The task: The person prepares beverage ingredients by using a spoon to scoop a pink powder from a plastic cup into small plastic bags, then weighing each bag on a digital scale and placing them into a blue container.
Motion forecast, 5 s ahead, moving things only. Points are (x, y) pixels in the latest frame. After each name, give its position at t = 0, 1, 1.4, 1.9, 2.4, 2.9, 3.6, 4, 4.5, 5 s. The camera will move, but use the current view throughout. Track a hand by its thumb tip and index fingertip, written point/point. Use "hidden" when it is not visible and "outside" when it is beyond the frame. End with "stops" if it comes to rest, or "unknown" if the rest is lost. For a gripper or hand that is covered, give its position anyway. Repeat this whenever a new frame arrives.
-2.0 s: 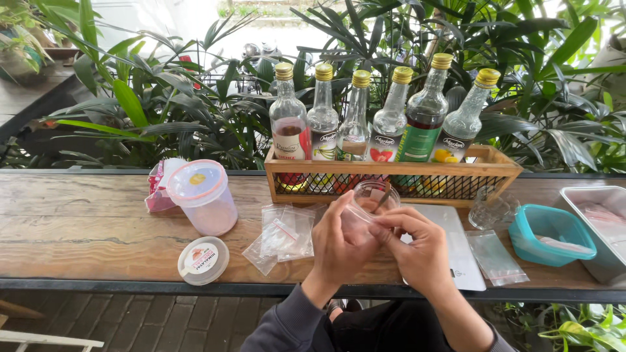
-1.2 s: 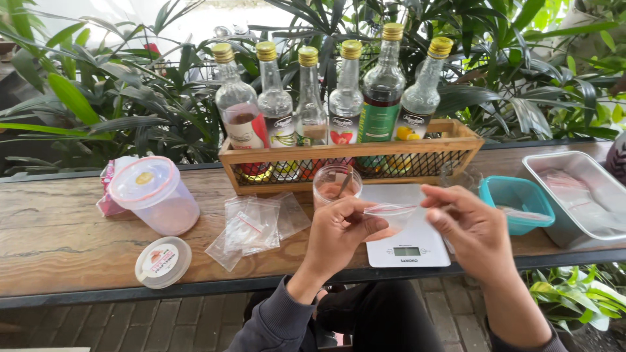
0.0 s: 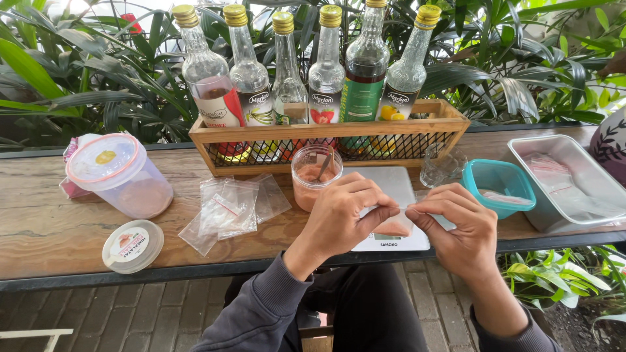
small clear zip bag with pink powder: (393, 221) (396, 228) (392, 215) (393, 203) (392, 202) (385, 201) (392, 199) (411, 193) (521, 147) (512, 182)
left hand: (397, 205)/(392, 209) (389, 213)/(390, 218) (378, 194)/(376, 196) (383, 175)/(385, 174) (383, 211)/(381, 208) (351, 221)/(347, 223) (379, 183)/(377, 175) (401, 177)/(401, 182) (518, 131)/(519, 134) (499, 156)/(505, 165)
right hand: (407, 207)/(411, 211) (415, 220)/(420, 219) (409, 193)/(411, 189) (398, 190)/(407, 186) (408, 196)/(401, 197) (443, 200)/(440, 203) (388, 190)/(391, 179) (422, 179)/(420, 178) (548, 141)/(541, 132) (529, 173)/(525, 167)

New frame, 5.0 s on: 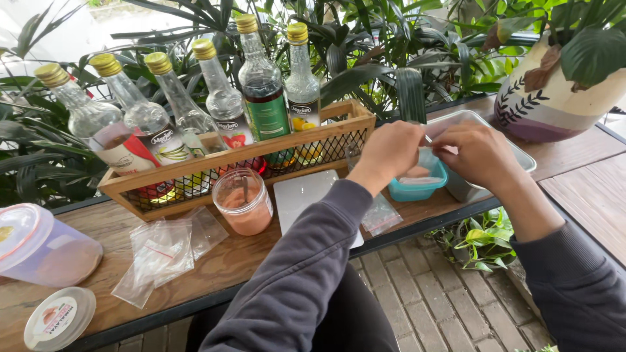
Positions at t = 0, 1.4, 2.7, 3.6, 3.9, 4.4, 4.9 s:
small clear zip bag with pink powder: (422, 163) (422, 183) (403, 190) stops
small clear zip bag with pink powder: hidden hidden (164, 252) (206, 256) (209, 258) (205, 251) (215, 232)
left hand: (404, 143)/(412, 150) (417, 187)/(420, 175) (175, 259)/(154, 244) (183, 259)/(191, 250) (197, 247)/(210, 245) (218, 263)/(216, 242) (194, 252)/(194, 241)
right hand: (436, 152)/(432, 147) (435, 188)/(433, 179) (202, 284)/(200, 266) (223, 261)/(225, 224) (227, 247)/(226, 235) (216, 258)/(209, 256) (243, 225)/(228, 220)

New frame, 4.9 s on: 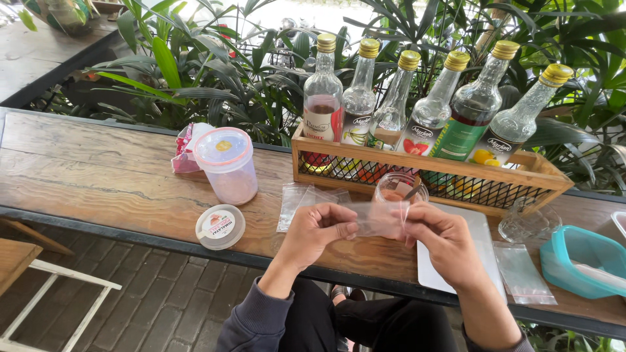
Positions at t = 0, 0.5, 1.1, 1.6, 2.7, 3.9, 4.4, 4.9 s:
small clear zip bag with pink powder: (378, 219) (383, 217) (378, 221) (376, 224) (364, 184) (371, 188) (373, 188) (363, 190)
small metal spoon: (412, 192) (412, 192) (412, 192) (412, 192) (413, 187) (439, 183) (397, 178) (427, 181)
left hand: (356, 228)/(355, 218) (392, 259)/(375, 190) (389, 237)/(382, 203) (387, 240)/(384, 207) (379, 204)/(377, 168) (384, 207)/(384, 176) (387, 205)/(385, 176) (383, 203)/(380, 176)
right hand: (405, 225)/(392, 214) (381, 232)/(382, 232) (382, 254)/(384, 228) (377, 256)/(376, 233) (417, 177)/(421, 170) (459, 172)/(462, 169) (402, 171)/(404, 169) (439, 172)/(443, 168)

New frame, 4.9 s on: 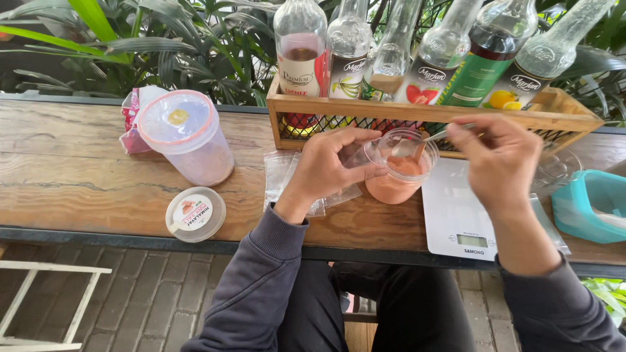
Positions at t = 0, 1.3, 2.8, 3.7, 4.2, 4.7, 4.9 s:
small metal spoon: (434, 137) (416, 142) (395, 153) (444, 138) (385, 161) (422, 152) (416, 158)
right hand: (449, 125)/(455, 120) (434, 138)/(440, 131) (406, 153)/(404, 143) (467, 122)/(471, 122) (393, 161)/(391, 151) (433, 139)/(434, 134) (423, 146)/(426, 140)

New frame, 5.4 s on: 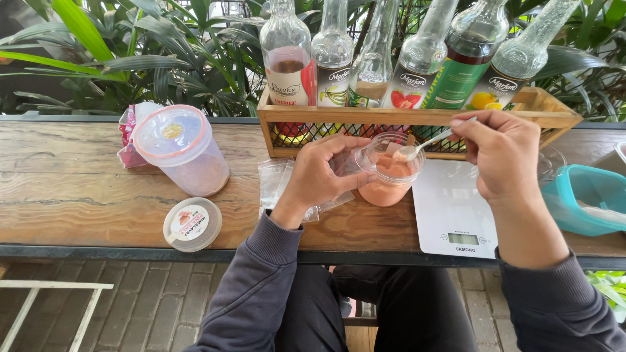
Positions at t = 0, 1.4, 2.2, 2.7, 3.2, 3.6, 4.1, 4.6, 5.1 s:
small clear zip bag with pink powder: (350, 162) (351, 163) (353, 161) (349, 160) (351, 160) (377, 173) (406, 223) (456, 241) (488, 242)
small metal spoon: (432, 140) (403, 154) (405, 136) (412, 149) (403, 169) (406, 167) stops
left hand: (375, 176)/(368, 144) (377, 177)/(369, 141) (377, 176)/(369, 143) (373, 176)/(364, 140) (376, 170)/(364, 136) (401, 188)/(382, 143) (417, 217)/(411, 198) (459, 226)/(445, 224) (486, 228)/(472, 225)
right hand: (454, 122)/(455, 121) (410, 146)/(414, 139) (421, 117)/(423, 112) (433, 146)/(436, 141) (413, 147)/(424, 129) (382, 189)/(393, 174) (429, 220)/(433, 220) (469, 228)/(475, 231) (507, 237)/(511, 238)

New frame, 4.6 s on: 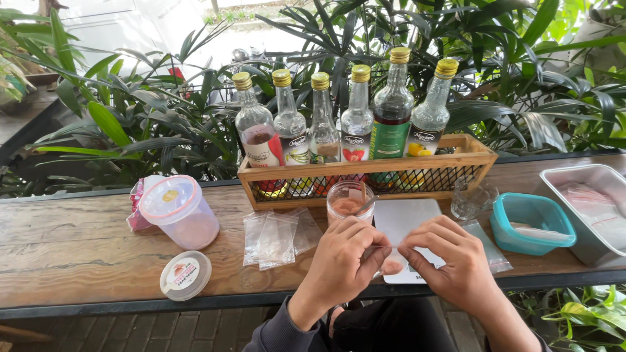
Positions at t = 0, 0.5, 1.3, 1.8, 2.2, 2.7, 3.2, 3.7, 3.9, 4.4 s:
small clear zip bag with pink powder: (391, 260) (416, 259) (432, 249) (432, 254) (417, 236) (414, 233) (411, 231) (421, 232) stops
left hand: (390, 247)/(382, 248) (411, 247)/(403, 246) (414, 235)/(411, 237) (413, 240)/(410, 240) (444, 273)/(428, 250) (447, 286)/(420, 237) (448, 289)/(420, 240) (422, 239)/(417, 213) (410, 229)/(405, 211) (412, 230)/(408, 219)
right hand: (399, 249)/(405, 251) (428, 253)/(435, 254) (452, 244)/(452, 244) (450, 249)/(450, 249) (424, 217)/(425, 218) (417, 216)/(420, 206) (425, 230)/(416, 229) (429, 214)/(427, 204) (421, 217)/(418, 207) (427, 219)/(428, 217)

